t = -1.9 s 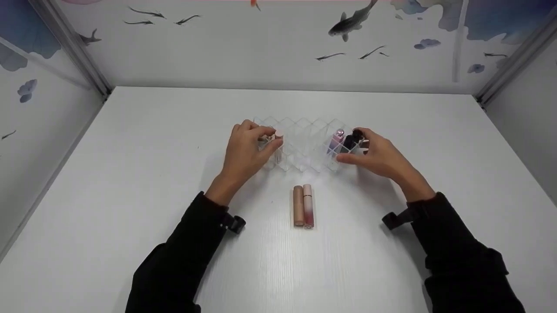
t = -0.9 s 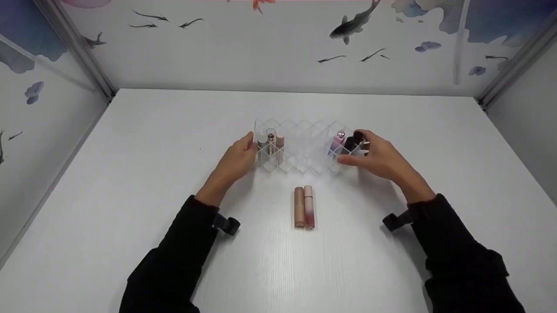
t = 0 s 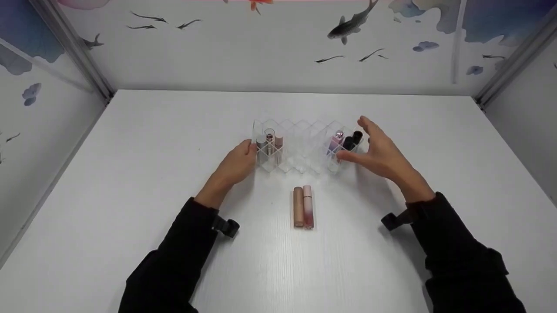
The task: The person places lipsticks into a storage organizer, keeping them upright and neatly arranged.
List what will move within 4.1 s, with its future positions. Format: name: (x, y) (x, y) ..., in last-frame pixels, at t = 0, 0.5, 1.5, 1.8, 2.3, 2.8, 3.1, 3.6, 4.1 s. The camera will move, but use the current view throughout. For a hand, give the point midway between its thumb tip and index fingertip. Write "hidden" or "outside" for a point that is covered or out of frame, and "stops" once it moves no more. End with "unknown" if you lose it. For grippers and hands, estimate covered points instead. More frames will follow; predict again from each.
pink gradient lip gloss tube: (308, 207) (308, 207) (308, 209) (313, 212) (315, 212) (313, 211) (312, 201) (309, 180) (311, 161)
left hand: (260, 143) (261, 143) (259, 142) (260, 142) (260, 143) (261, 143) (262, 144) (259, 142) (259, 131)
right hand: (351, 137) (330, 159) (319, 195) (323, 202) (326, 203) (326, 202) (325, 196) (325, 178) (329, 163)

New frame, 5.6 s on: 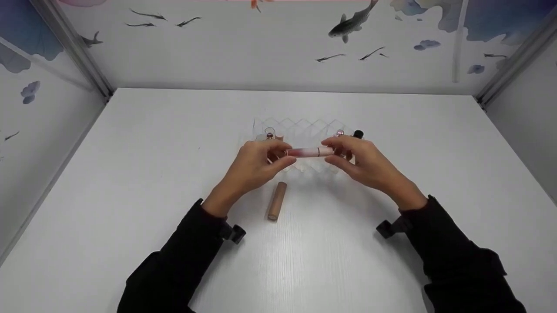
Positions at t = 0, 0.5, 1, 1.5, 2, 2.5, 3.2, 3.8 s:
pink gradient lip gloss tube: (310, 152) (310, 150) (310, 148) (310, 149) (313, 152) (321, 158) (324, 167) (324, 170)
left hand: (297, 158) (297, 153) (297, 152) (296, 156) (301, 166) (314, 179) (325, 195) (327, 198)

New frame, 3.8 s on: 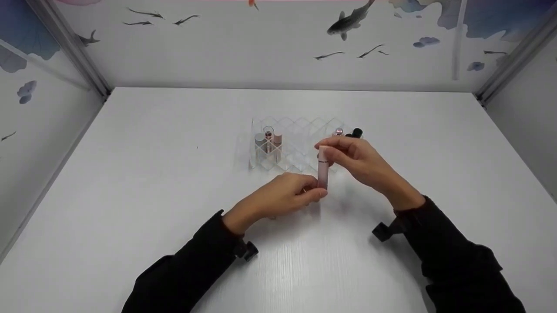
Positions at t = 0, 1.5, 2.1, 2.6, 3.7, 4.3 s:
pink gradient lip gloss tube: (323, 169) (325, 168) (325, 168) (325, 168) (330, 162) (337, 134)
left hand: (326, 197) (260, 119) (257, 133) stops
right hand: (324, 153) (326, 151) (327, 151) (326, 151) (333, 145) (343, 117)

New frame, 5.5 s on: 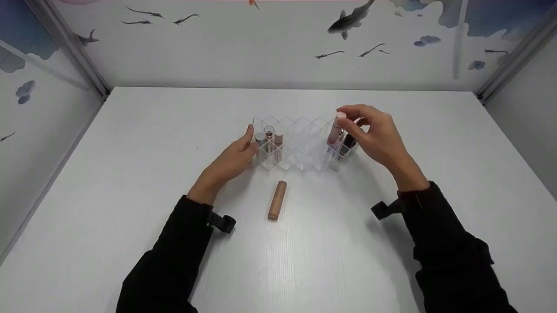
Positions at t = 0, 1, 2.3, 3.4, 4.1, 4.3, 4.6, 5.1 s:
pink gradient lip gloss tube: (335, 131) (330, 143) (331, 145) stops
right hand: (342, 119) (334, 134) (336, 138) (349, 142) stops

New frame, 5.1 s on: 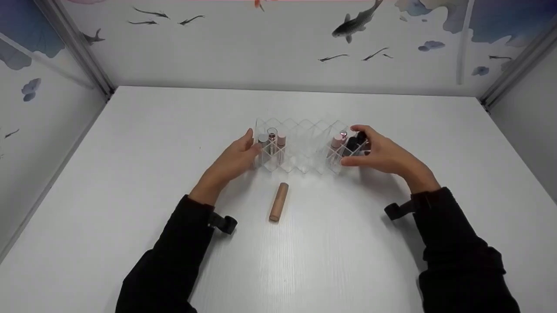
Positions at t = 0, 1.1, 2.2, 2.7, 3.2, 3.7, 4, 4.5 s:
tan lipstick tube: (278, 202) (278, 202) (278, 202) (277, 203) (277, 202) (278, 201) (284, 200) (291, 193)
left hand: (262, 137) (286, 167) (289, 193) (286, 191) (285, 189) (284, 187) (282, 186) (290, 178)

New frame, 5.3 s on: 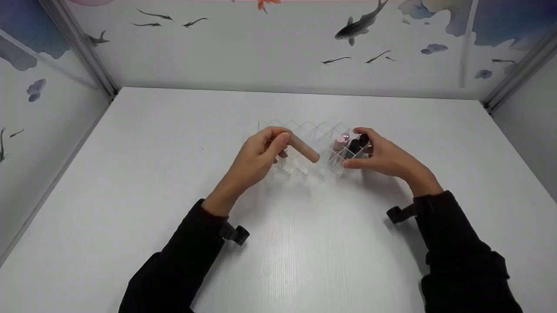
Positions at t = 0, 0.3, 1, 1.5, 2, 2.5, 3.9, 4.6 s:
tan lipstick tube: (302, 148) (301, 142) (301, 141) (302, 142) (302, 141) (302, 142) (313, 152) (314, 156)
left hand: (295, 138) (292, 135) (292, 134) (293, 134) (293, 133) (293, 134) (305, 142) (308, 146)
right hand: (353, 147) (353, 148) (352, 148) (352, 148) (353, 145) (346, 141) (323, 174) (323, 177)

